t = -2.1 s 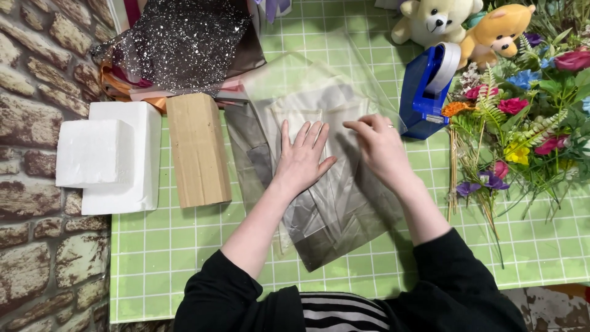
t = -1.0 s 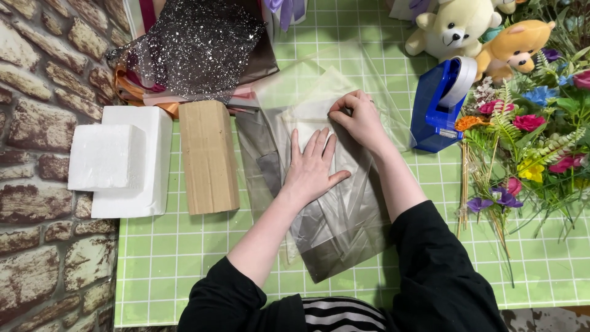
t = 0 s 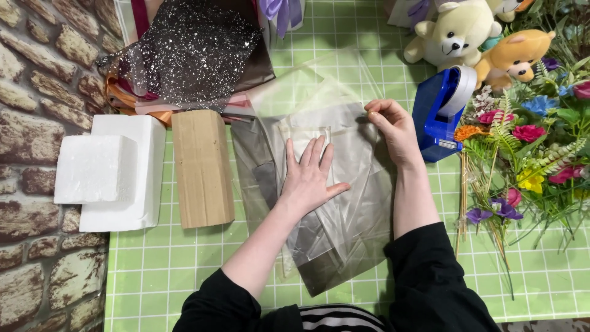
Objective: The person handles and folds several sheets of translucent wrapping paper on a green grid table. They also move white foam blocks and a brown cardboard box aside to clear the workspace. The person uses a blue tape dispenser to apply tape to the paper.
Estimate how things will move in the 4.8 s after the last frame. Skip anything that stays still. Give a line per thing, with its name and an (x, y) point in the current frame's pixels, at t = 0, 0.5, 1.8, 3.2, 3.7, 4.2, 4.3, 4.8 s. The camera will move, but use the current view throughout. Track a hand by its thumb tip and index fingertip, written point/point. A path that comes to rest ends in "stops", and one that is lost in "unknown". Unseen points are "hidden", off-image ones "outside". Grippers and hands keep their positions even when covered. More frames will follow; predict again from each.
left hand: (352, 188)/(330, 145) (347, 176)/(327, 144) stops
right hand: (368, 114)/(370, 111) (347, 115)/(347, 112) (335, 128)/(338, 122) (334, 126)/(337, 121) (334, 124)/(336, 121) (339, 122)/(349, 109) (341, 121)/(349, 111) (349, 114)/(353, 106)

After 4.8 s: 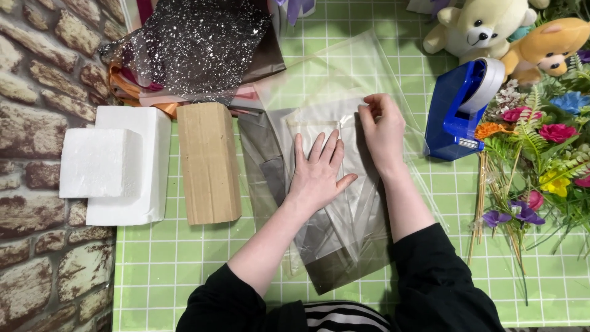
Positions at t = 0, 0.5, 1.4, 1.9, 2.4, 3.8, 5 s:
translucent wrapping paper sheet: (337, 166) (343, 159) (351, 136) (354, 137) (359, 135) (75, 129) (193, 142)
translucent wrapping paper sheet: hidden hidden hidden hidden hidden (369, 137) (339, 140)
left hand: (359, 177)/(339, 143) (359, 176)/(340, 143) (328, 147)/(325, 130) (339, 157)/(338, 135) (340, 162)/(342, 145) (76, 156)/(46, 141) (295, 176)/(282, 142)
right hand: (363, 110)/(367, 101) (377, 137)/(391, 137) (379, 160)/(384, 152) (387, 155)/(391, 148) (396, 154)/(397, 149) (320, 202)/(317, 175) (341, 229)/(334, 221)

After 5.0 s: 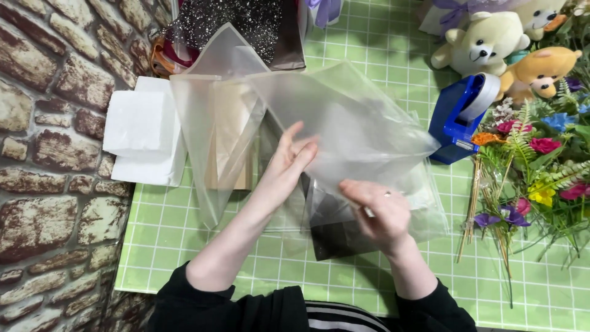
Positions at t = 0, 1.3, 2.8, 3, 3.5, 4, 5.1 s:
translucent wrapping paper sheet: (350, 129) (355, 153) stops
left hand: (311, 149)/(301, 123) (300, 152)/(291, 125) (347, 183)/(345, 150) (348, 178)/(342, 146) (340, 171)/(339, 141) (340, 173)/(339, 145) (341, 189)/(335, 130)
right hand: (348, 199)/(342, 190) (403, 165)/(413, 162) (359, 186)/(359, 159) (353, 188)/(359, 155) (350, 192)/(358, 156) (350, 191)/(354, 158) (345, 192)/(342, 161)

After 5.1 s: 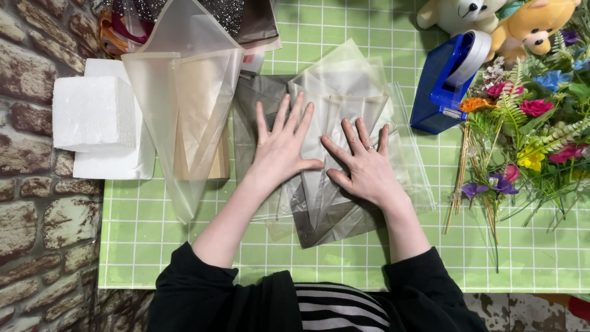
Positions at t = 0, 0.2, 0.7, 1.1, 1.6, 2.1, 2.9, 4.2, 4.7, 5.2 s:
left hand: (323, 168)/(312, 105) (333, 151)/(336, 120) (338, 162)/(333, 126) (334, 162)/(333, 128) (334, 162)/(332, 130) (294, 141)/(287, 124) (306, 139)/(300, 127) (334, 162)/(333, 128) stops
right hand: (326, 171)/(322, 139) (327, 173)/(324, 142) (337, 173)/(338, 134) (332, 172)/(348, 128) (321, 150)/(319, 136) (292, 124)/(282, 116) (292, 130)/(283, 112) (460, 95)/(459, 101) (452, 124)/(452, 130) (441, 128)/(440, 130)

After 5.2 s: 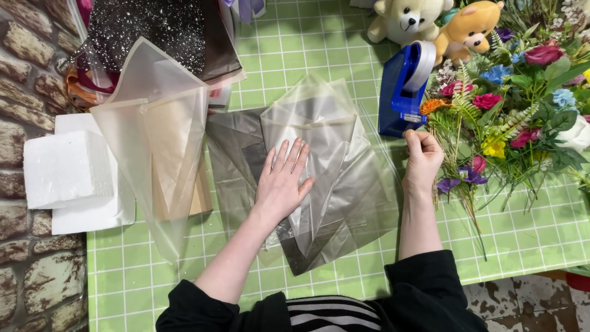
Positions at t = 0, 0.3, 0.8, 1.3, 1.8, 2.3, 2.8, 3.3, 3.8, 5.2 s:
translucent wrapping paper sheet: (308, 153) (310, 153) (310, 154) (311, 154) (311, 154) (311, 154) (312, 156) (315, 154) (332, 135) (123, 139)
left hand: (313, 179)/(307, 146) (313, 179)/(306, 146) (313, 180)/(305, 147) (312, 179)/(305, 147) (311, 181)/(305, 148) (310, 182)/(305, 149) (310, 181)/(306, 148) (312, 180)/(306, 146) (280, 156)/(265, 129) (130, 163)/(88, 151)
right hand: (408, 132)/(407, 134) (394, 137)/(396, 138) (326, 122)/(323, 122) (309, 128)/(306, 131) (307, 129)/(304, 131) (310, 126)/(307, 121) (304, 126)/(301, 121) (344, 140)/(356, 128) (372, 133)/(373, 130) (346, 156)/(358, 133)

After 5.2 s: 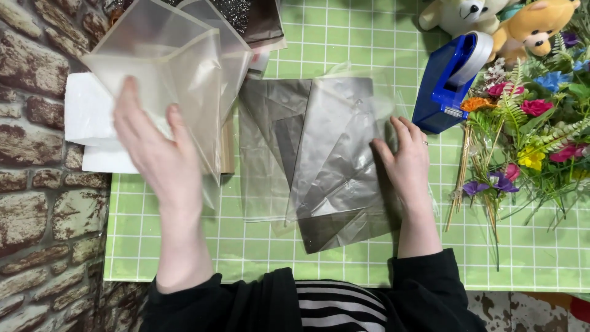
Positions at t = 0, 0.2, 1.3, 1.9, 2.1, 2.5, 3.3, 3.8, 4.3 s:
translucent wrapping paper sheet: (346, 143) (346, 143) (349, 144) (354, 145) (354, 147) (347, 133) stops
left hand: (174, 105)/(136, 85) (276, 137)/(280, 121) (341, 191)/(335, 152) (338, 195)/(336, 159) (337, 195)/(336, 160) (338, 196)/(338, 162) (322, 204)/(327, 172) (359, 178)/(359, 141) (358, 179)/(364, 145)
right hand: (377, 141)/(393, 120) (398, 138)/(408, 125) (405, 154)/(406, 148) (414, 166)/(391, 145) (397, 178)/(391, 159) (388, 145)/(389, 145) (376, 136)/(389, 142) (375, 136)/(389, 142) (384, 135)/(400, 134)

